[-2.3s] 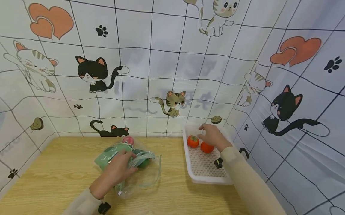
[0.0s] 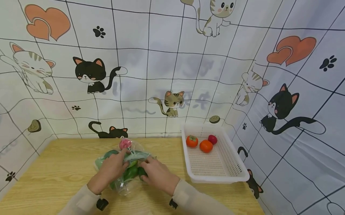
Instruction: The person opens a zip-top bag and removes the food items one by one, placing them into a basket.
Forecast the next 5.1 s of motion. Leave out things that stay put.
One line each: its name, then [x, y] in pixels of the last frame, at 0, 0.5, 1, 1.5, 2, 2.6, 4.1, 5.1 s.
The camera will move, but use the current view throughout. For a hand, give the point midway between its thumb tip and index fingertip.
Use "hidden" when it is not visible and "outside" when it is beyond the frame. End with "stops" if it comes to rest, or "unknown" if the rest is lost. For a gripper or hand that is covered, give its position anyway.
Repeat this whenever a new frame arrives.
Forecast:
dark green avocado: [142, 171] [142, 171] [142, 171] [143, 171] [145, 169] [153, 160] [192, 140] [212, 143]
right hand: [142, 172] [143, 173] [143, 172] [143, 171] [144, 169] [153, 161] [193, 141] [214, 146]

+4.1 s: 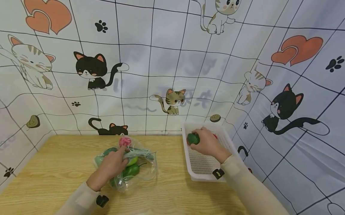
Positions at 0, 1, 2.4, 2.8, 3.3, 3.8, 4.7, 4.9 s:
dark green avocado: [194, 139] [213, 141] [217, 153] stops
left hand: [131, 155] [129, 156] [130, 155] [129, 155] [129, 156] [129, 156] [126, 161] [127, 162]
right hand: [194, 140] [215, 145] [209, 143] [195, 140] [175, 147] [152, 159] [139, 163] [138, 163]

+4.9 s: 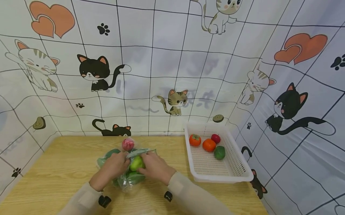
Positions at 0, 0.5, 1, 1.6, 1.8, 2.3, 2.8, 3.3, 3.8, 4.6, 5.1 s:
light green pear: [136, 163] [136, 164] [137, 165] [138, 165] [139, 167] [142, 166] [145, 164] [154, 155] [167, 145] [188, 135] [195, 137]
left hand: [130, 162] [130, 163] [130, 163] [132, 156] stops
right hand: [141, 164] [138, 163] [138, 166] [138, 165] [140, 166] [145, 167] [147, 164] [156, 156] [169, 146] [191, 137] [198, 139]

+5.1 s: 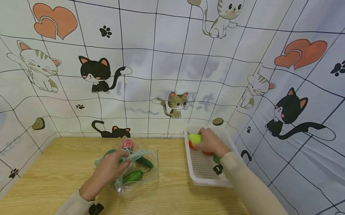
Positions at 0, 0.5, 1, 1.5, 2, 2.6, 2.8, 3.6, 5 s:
light green pear: [195, 140] [198, 147] [197, 153] stops
left hand: [133, 159] [132, 161] [132, 162] [132, 161] [131, 162] [130, 163] [129, 163] [127, 167] [124, 167]
right hand: [198, 141] [200, 149] [198, 150] [199, 148] [192, 143] [169, 154] [159, 159] [139, 172] [138, 178]

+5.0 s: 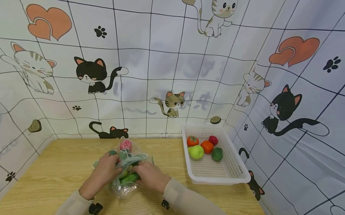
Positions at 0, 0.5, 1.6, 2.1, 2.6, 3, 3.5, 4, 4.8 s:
long green pepper: [129, 179] [129, 178] [132, 174] [137, 172] [143, 170] [146, 169] [145, 167] [164, 160] [197, 148]
right hand: [136, 178] [136, 177] [145, 169] [148, 168] [155, 166] [158, 166] [158, 165] [176, 161] [206, 151]

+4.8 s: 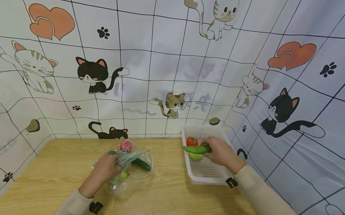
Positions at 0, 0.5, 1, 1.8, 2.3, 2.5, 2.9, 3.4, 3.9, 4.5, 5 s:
long green pepper: [198, 149] [203, 162] [208, 172] stops
left hand: [121, 168] [120, 168] [121, 168] [121, 167] [121, 167] [121, 166] [121, 164] [120, 161] [119, 160] [117, 164] [117, 164]
right hand: [205, 151] [212, 162] [213, 170] [191, 157] [156, 161] [142, 166] [134, 173] [131, 171] [125, 173] [125, 173] [128, 172]

